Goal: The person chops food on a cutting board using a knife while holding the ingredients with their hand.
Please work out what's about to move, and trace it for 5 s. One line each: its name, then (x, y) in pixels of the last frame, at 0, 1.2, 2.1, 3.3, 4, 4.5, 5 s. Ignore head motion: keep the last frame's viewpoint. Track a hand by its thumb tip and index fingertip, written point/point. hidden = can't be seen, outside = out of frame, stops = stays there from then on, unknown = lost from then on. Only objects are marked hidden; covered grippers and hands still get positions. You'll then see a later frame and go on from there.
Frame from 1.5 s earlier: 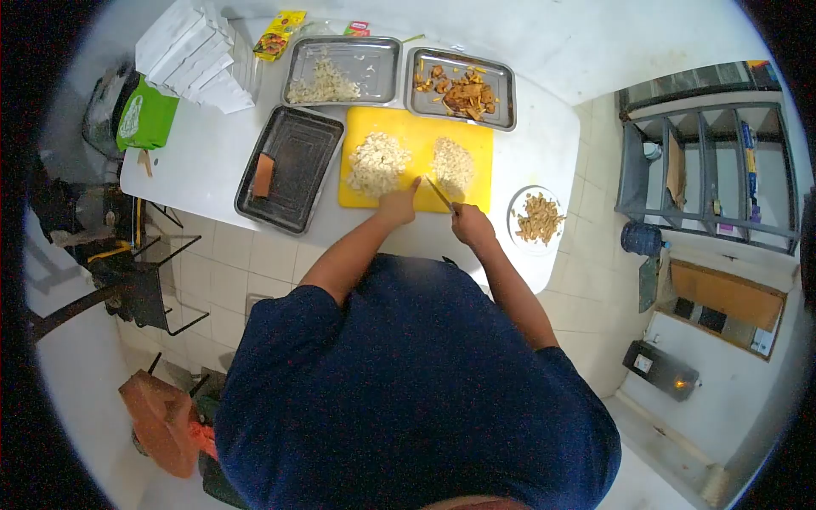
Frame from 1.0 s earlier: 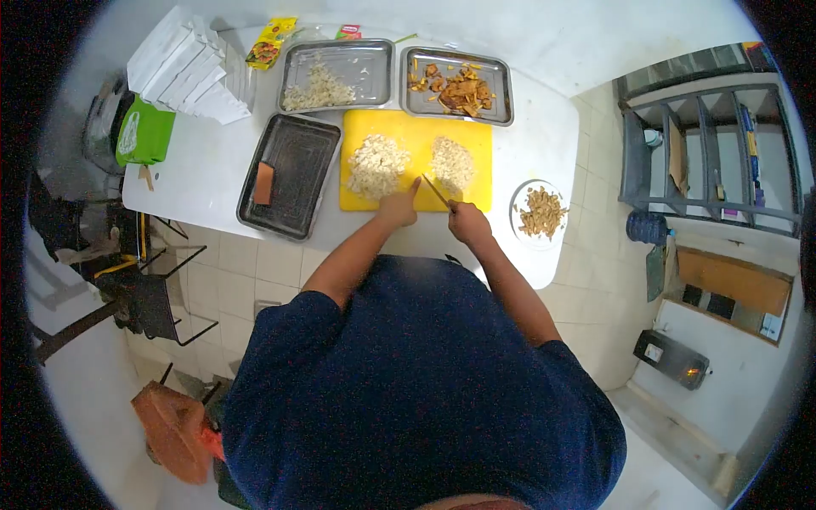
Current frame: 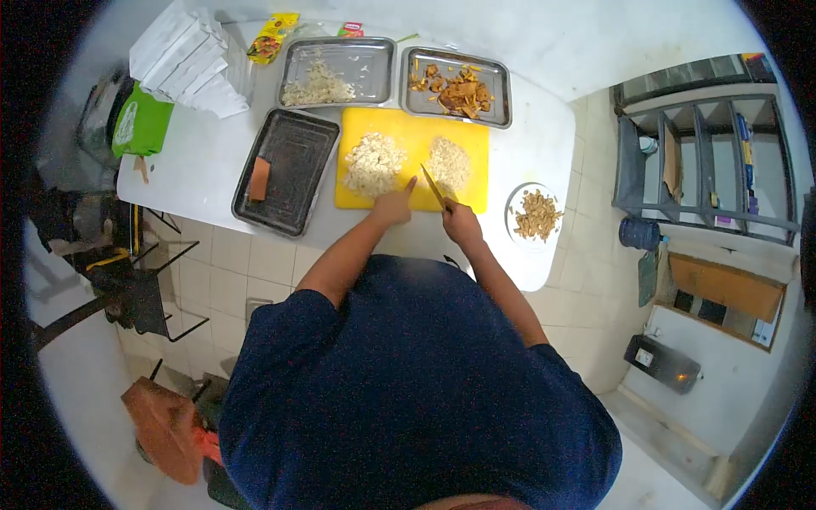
kitchen knife with black handle: (439, 196) (437, 212) (471, 210) (463, 205) (450, 194) stops
left hand: (402, 211)/(413, 177) (400, 213)/(407, 175) (423, 194)/(429, 157) (432, 201)/(423, 168) (425, 163)/(427, 164) (429, 159)/(430, 161) (426, 164)/(424, 165)
right hand: (444, 211)/(443, 202) (441, 224)/(446, 224) (472, 218)/(471, 227) (466, 220)/(474, 219) (457, 207)/(462, 207) stops

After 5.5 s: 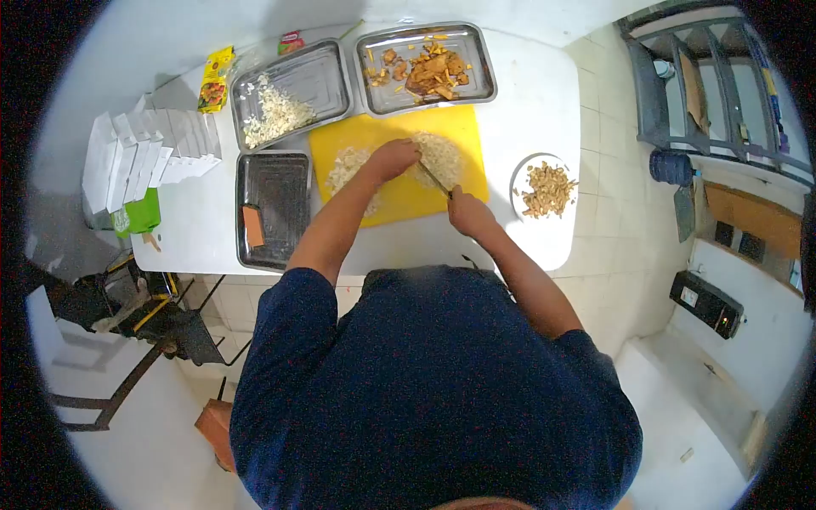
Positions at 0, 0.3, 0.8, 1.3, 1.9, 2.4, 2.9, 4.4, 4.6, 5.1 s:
left hand: (409, 160)/(412, 159) (410, 160)/(412, 159) (413, 162)/(412, 163) (409, 161)/(411, 160) (414, 159)/(414, 157) (418, 165)/(416, 164) (410, 150)/(410, 147) (413, 205)/(393, 179) stops
right hand: (453, 203)/(458, 198) (455, 194)/(458, 193) (448, 207)/(455, 202) (452, 193)/(456, 188) (453, 194)/(458, 191) (450, 204)/(455, 203) (447, 195)/(458, 191) (439, 211)/(448, 207) stops

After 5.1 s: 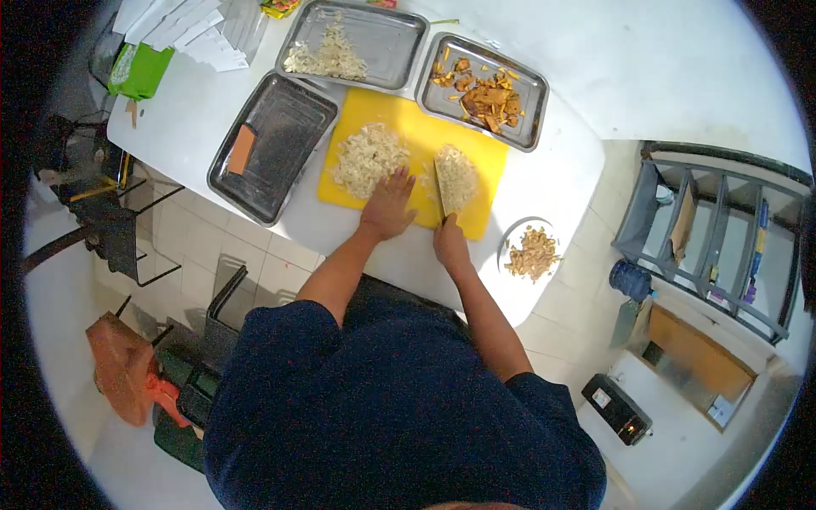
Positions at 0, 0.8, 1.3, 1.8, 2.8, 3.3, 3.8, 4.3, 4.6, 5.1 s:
kitchen knife with black handle: (442, 204) (444, 199) (444, 197) (442, 199) (435, 192) (436, 188) (443, 192) (440, 194) stops
right hand: (438, 224)/(447, 223) (440, 221)/(448, 216) (443, 217)/(450, 218) (439, 215)/(446, 216) (434, 214)/(440, 203) (439, 209)/(446, 200) (440, 215)/(446, 216) (436, 216)/(443, 213) (444, 217)/(450, 216) (443, 216)/(447, 219)

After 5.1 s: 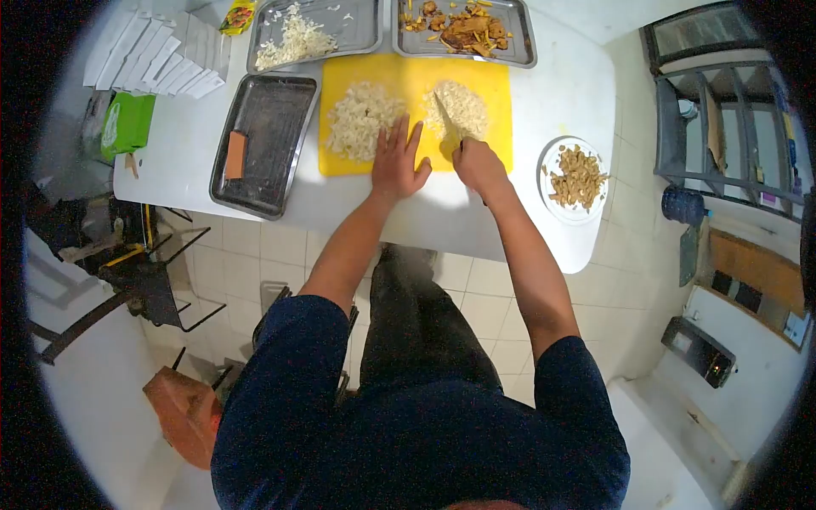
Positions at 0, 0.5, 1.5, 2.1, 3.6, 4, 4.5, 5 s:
kitchen knife with black handle: (454, 133) (456, 134) (460, 130) (459, 125) (454, 135) (451, 141) (460, 140) (472, 137)
right hand: (458, 150)/(465, 154) (458, 152)/(465, 161) (462, 150)/(468, 159) (461, 139)/(468, 149) (457, 153)/(469, 158) (455, 161)/(465, 166) (468, 158)/(478, 164) (481, 157)/(490, 160)

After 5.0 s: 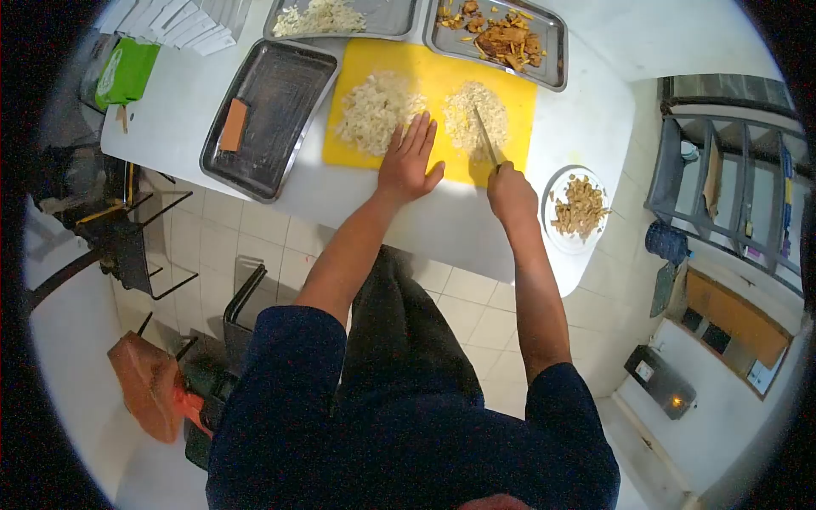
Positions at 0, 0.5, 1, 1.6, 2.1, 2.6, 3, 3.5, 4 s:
kitchen knife with black handle: (491, 152) (484, 146) (469, 136) (468, 140) (472, 150) (464, 153) (482, 152) (476, 149) (479, 144)
right hand: (497, 174)/(504, 179) (492, 169)/(499, 173) (477, 176)/(473, 136) (466, 175)/(472, 139) (472, 177)/(479, 178) (465, 179)/(473, 184) (485, 179)/(494, 180) (478, 172)/(486, 176) (482, 167)/(489, 165)

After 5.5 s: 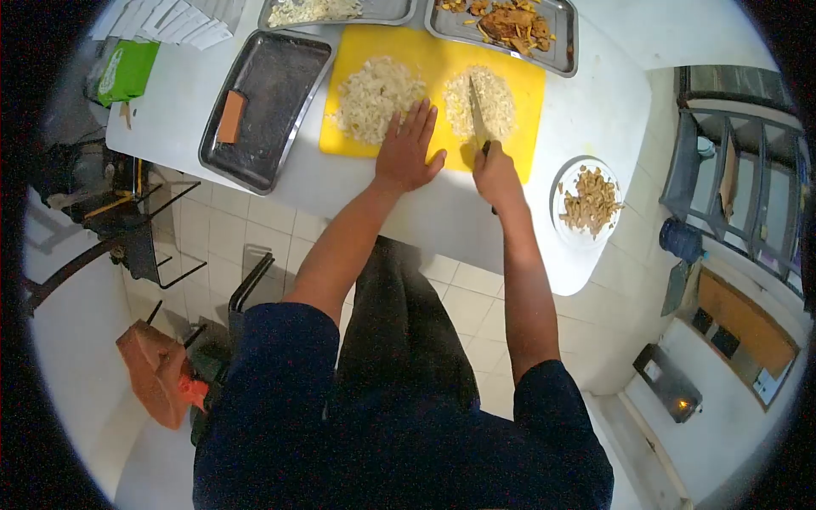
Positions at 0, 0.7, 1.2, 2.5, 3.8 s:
right hand: (480, 153)/(489, 153) (481, 147)/(490, 154) (482, 155)/(490, 164) (481, 160)/(488, 163) (489, 167)/(495, 167)

